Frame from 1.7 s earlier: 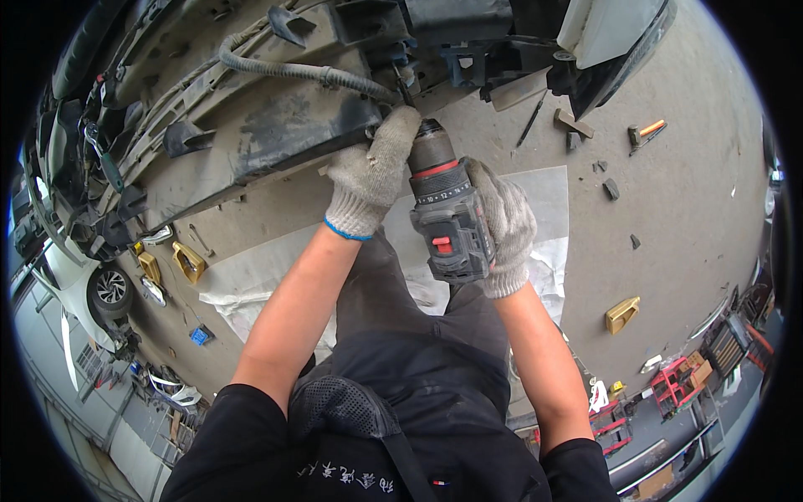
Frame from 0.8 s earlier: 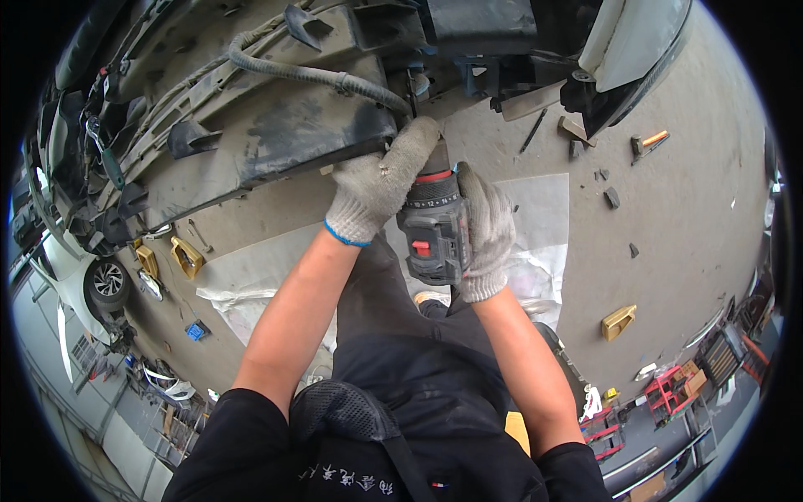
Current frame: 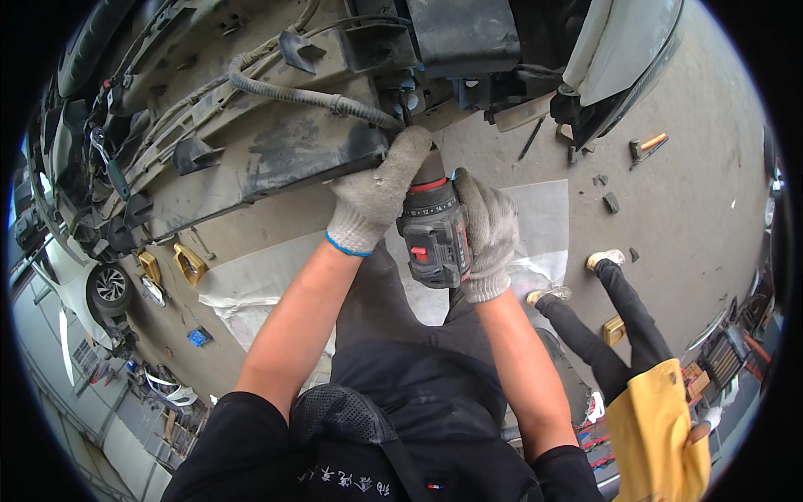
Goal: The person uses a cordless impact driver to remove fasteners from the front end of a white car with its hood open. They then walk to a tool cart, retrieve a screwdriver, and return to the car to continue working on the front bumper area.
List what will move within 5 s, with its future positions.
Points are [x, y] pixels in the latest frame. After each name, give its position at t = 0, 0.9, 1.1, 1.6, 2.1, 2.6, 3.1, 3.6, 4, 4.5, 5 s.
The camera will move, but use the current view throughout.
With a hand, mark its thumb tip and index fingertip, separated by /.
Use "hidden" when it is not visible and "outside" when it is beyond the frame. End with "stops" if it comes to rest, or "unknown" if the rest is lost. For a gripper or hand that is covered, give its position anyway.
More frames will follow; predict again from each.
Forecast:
cordless drill driver, grey and red: [433, 226] [431, 223] [440, 225] [453, 235] [511, 210] [498, 218] [500, 213] [530, 286] [510, 375] [550, 318] [534, 264]
left hand: [418, 139]/[414, 141] [418, 138]/[425, 146] [417, 144]/[421, 141] [423, 147]/[423, 142] [435, 158]/[434, 147] [433, 157]/[432, 150] [432, 184]/[425, 172] [402, 200]/[386, 170] [459, 304]/[459, 291] [532, 236]/[531, 220] unknown
right hand: [443, 212]/[460, 170] [443, 199]/[460, 175] [420, 214]/[460, 173] [430, 231]/[474, 183] [473, 223]/[488, 180] [453, 241]/[458, 218] [473, 255]/[465, 211] [515, 324]/[499, 275] [483, 384]/[480, 346] [529, 320]/[531, 308] [523, 273]/[521, 271]

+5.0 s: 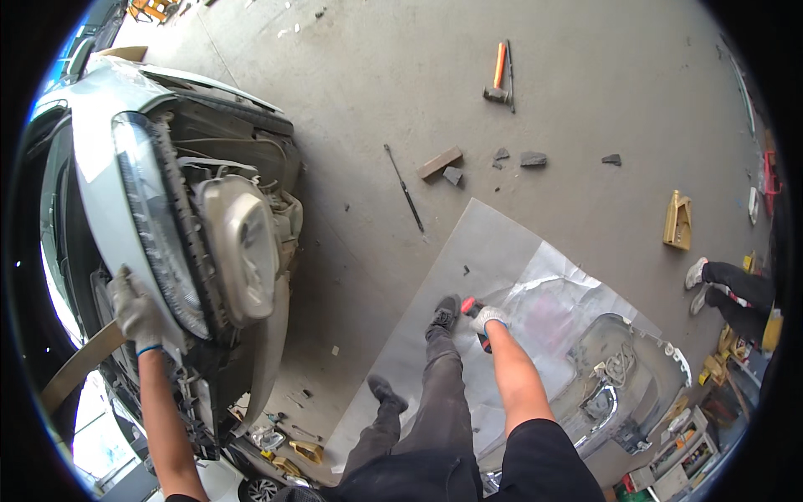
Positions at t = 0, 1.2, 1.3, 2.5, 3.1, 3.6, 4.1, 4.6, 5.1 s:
cordless drill driver, grey and red: [473, 311] [479, 238] [479, 238] [479, 238] [479, 238] [479, 238] [479, 238] [479, 238] hidden
small blue-handled screwdriver: hidden hidden hidden hidden hidden hidden [536, 314] [612, 286] [658, 265]
left hand: [128, 279]/[121, 269] [129, 278]/[128, 279] [129, 274]/[129, 276] outside [294, 440]/[306, 431] [295, 394]/[283, 365] [328, 296]/[329, 268] [318, 245]/[312, 241] [517, 95]/[505, 100]
right hand: [475, 323]/[482, 319] [462, 318]/[469, 313] [464, 319]/[470, 315] [315, 395]/[322, 376] [499, 363]/[509, 358] [403, 359]/[398, 370] [524, 326]/[530, 322] [446, 393]/[452, 395] [654, 267]/[649, 272]

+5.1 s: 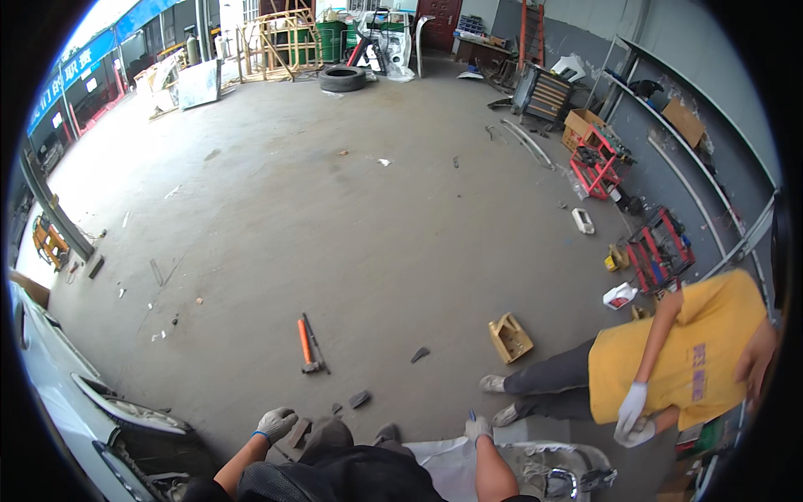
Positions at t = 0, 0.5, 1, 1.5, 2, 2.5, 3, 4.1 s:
small blue-handled screwdriver: [473, 417] [470, 385] [462, 345] [538, 223] [537, 256] [575, 227] [565, 133] hidden
left hand: [292, 418]/[291, 418] [311, 349]/[304, 355] [390, 190]/[388, 195] [428, 192]/[422, 197] [489, 153]/[485, 157] [517, 153]/[513, 157] [562, 126]/[560, 130] [541, 116]/[538, 118]
right hand: [468, 423]/[471, 424] [467, 372]/[473, 378] [454, 344]/[458, 349] [538, 222]/[538, 228] [535, 252]/[533, 259] [573, 226]/[573, 232] [570, 138]/[570, 139] [573, 118]/[573, 120]

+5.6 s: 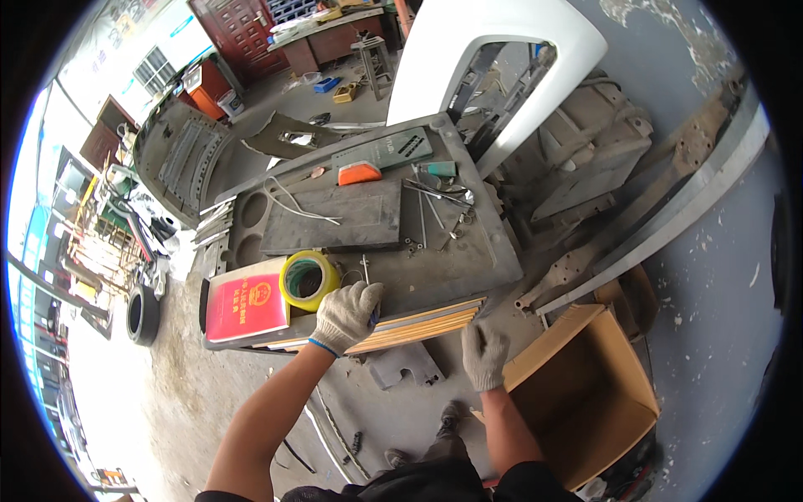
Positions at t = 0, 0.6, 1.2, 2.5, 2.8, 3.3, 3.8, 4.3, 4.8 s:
small blue-handled screwdriver: [373, 319] [376, 286] [353, 409] hidden outside outside hidden hidden hidden
small silver wrench: [423, 220] [426, 187] [363, 390] hidden outside outside hidden hidden hidden
left hand: [374, 305]/[380, 289] [379, 298]/[380, 288] [366, 415]/[360, 396] outside outside outside unknown
right hand: [468, 320]/[469, 327] [437, 218]/[445, 215] [378, 401]/[381, 404] outside outside outside unknown

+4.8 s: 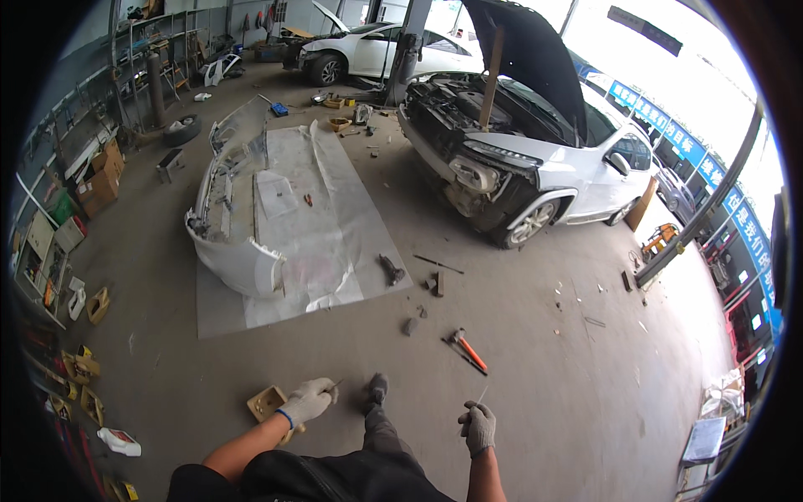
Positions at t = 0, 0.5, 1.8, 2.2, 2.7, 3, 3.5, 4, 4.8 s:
small blue-handled screwdriver: [330, 390] hidden hidden hidden hidden [408, 123] hidden hidden hidden
small silver wrench: [481, 397] [444, 178] [439, 143] [437, 132] [438, 133] [437, 137] [442, 132] stops
left hand: [329, 395]/[335, 397] [294, 341]/[293, 346] [363, 128]/[366, 132] [389, 115]/[391, 119] [400, 118]/[402, 123] [416, 125]/[418, 127] [438, 149]/[442, 151] stops
right hand: [477, 405]/[470, 400] [442, 186]/[434, 189] [454, 140]/[452, 141] stops

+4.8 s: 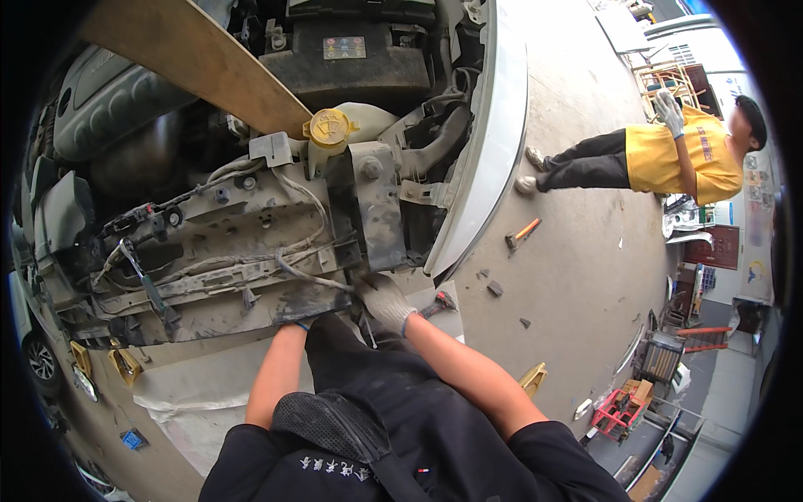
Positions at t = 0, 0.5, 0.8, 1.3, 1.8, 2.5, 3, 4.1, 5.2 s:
small silver wrench: [369, 331] [375, 331] [372, 324] hidden hidden [361, 259] [359, 262] [356, 255] [356, 253]
left hand: [340, 290]/[326, 269] [343, 290]/[331, 269] [346, 294]/[333, 275] [340, 284]/[325, 259] [337, 279]/[326, 259] [361, 284]/[367, 293] [356, 283]/[361, 289] [349, 276]/[356, 279] [354, 270]/[360, 280]
right hand: [358, 280]/[357, 292] [359, 281]/[360, 291] [357, 274]/[363, 280] [361, 277]/[363, 281] [363, 287]/[369, 271] [371, 276]/[377, 270] [378, 288]/[382, 284] [361, 269]/[357, 266] [364, 272]/[360, 264]

